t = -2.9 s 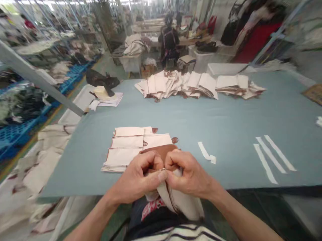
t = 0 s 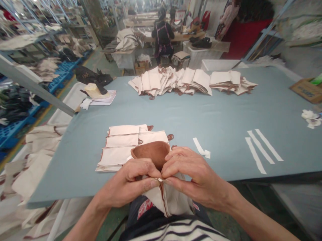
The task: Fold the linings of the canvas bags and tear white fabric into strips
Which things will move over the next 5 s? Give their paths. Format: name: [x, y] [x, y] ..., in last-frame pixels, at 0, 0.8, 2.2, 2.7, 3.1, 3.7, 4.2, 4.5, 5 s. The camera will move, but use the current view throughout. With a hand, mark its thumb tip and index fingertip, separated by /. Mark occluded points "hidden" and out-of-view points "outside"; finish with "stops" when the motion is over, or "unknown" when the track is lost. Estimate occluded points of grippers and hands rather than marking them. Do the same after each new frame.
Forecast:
cream canvas bag with brown lining: [160, 182] [157, 185] [157, 180] [158, 176] [156, 172] [154, 168] [153, 169] [150, 169] [154, 164]
left hand: [161, 181]/[157, 190] [158, 184]/[151, 192] [158, 179]/[151, 189] [157, 182]/[152, 186] [155, 175]/[150, 181] [153, 172]/[148, 176] [154, 176]/[148, 179] [150, 171]/[143, 174] [147, 157]/[143, 162]
right hand: [166, 176]/[166, 184] [165, 172]/[163, 184] [163, 172]/[164, 183] [165, 164]/[165, 174] [164, 165]/[163, 172] [163, 163]/[160, 167] [159, 162]/[159, 169] [158, 160]/[159, 167] [157, 149]/[153, 152]

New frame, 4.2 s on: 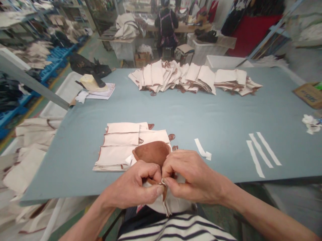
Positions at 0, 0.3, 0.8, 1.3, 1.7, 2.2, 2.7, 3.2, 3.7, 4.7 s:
cream canvas bag with brown lining: [160, 182] [157, 181] [161, 177] [157, 172] [162, 173] [160, 174] [158, 178] [155, 178] [141, 175] [139, 167]
left hand: [161, 190]/[154, 192] [157, 183]/[149, 186] [153, 167]/[149, 174] [154, 160]/[154, 166] [152, 170]/[159, 174] [154, 173]/[162, 171] [156, 173]/[151, 186] [159, 176]/[145, 184] [151, 163]/[142, 172] [139, 169]/[131, 175]
right hand: [168, 175]/[168, 183] [166, 171]/[167, 180] [165, 159]/[160, 161] [164, 163]/[171, 166] [169, 171]/[172, 172] [166, 170]/[168, 174] [168, 175]/[167, 181] [161, 172]/[160, 170] [150, 174]/[151, 175] [155, 171]/[147, 170]

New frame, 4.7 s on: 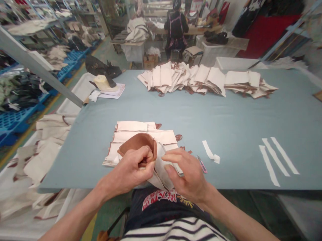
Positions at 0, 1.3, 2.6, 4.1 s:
cream canvas bag with brown lining: [152, 161] [162, 171] [164, 178] [162, 160]
left hand: [151, 163]/[145, 167] [154, 168]/[155, 172] [166, 182]/[155, 174] [182, 184]/[165, 187]
right hand: [169, 165]/[161, 163] [161, 160]/[179, 169] [175, 170]/[176, 181] [175, 155]/[178, 168]

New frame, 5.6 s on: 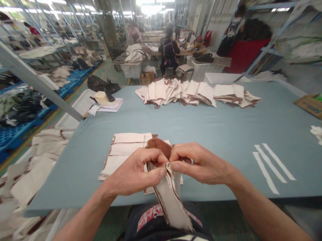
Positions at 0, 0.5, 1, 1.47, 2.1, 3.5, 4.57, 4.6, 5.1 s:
cream canvas bag with brown lining: [166, 181] [169, 190] [169, 193] [170, 194] [165, 195] [168, 192] [167, 191] [167, 191] [169, 182]
left hand: [167, 169]/[164, 175] [170, 178]/[165, 186] [166, 179]/[164, 185] [171, 183]/[166, 191] [160, 185]/[159, 193] [160, 181]/[168, 179] [169, 176]/[156, 193] [169, 176]/[156, 193] [166, 165]/[156, 182]
right hand: [169, 165]/[177, 173] [174, 175]/[179, 181] [173, 173]/[176, 178] [175, 177]/[179, 186] [170, 183]/[172, 187] [173, 184]/[177, 187] [171, 180]/[176, 186] [171, 180]/[176, 186] [171, 169]/[167, 165]

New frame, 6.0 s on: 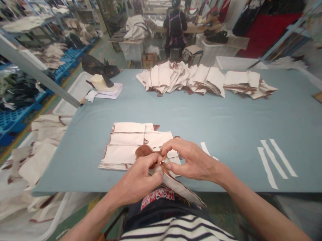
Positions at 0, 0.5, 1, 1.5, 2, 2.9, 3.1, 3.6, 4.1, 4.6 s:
cream canvas bag with brown lining: [164, 174] [160, 168] [161, 172] [170, 162] [172, 156] [170, 162] [170, 164] [175, 167] [167, 181] [165, 182]
white fabric strip: [206, 149] [206, 149] [206, 149] [206, 149] [203, 145] [198, 148] [198, 148] [200, 153] [212, 182] hidden
left hand: [162, 171]/[161, 174] [160, 158]/[156, 167] [162, 163]/[160, 168] [171, 167]/[165, 168] [174, 160]/[169, 168] [170, 165]/[166, 172] [167, 162]/[163, 173] [171, 158]/[166, 167] [165, 165]/[165, 164] [167, 169]/[169, 167]
right hand: [170, 163]/[164, 159] [167, 159]/[164, 154] [171, 169]/[171, 170] [206, 153]/[204, 153] [202, 147]/[205, 145] [196, 148]/[199, 145] [196, 146]/[198, 143] [203, 144]/[200, 153] [170, 161]/[168, 166] [169, 188]/[170, 174]

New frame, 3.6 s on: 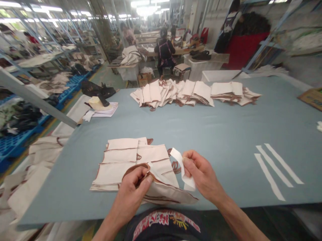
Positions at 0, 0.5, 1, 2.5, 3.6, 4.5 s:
cream canvas bag with brown lining: [157, 185] [149, 201] [149, 202] [142, 196] [143, 192] [136, 198]
white fabric strip: [182, 167] [194, 199] hidden [155, 194] [156, 179] [143, 178]
left hand: [152, 175]/[148, 185] [147, 183]/[149, 182] [153, 187]/[155, 184] [144, 180]/[144, 186] [144, 181]/[144, 190] [139, 182]/[139, 196]
right hand: [181, 158]/[183, 167] [153, 178]/[152, 184] [152, 208]/[152, 193] [150, 189]/[158, 209] [163, 167]/[163, 175] [149, 183]/[143, 181]

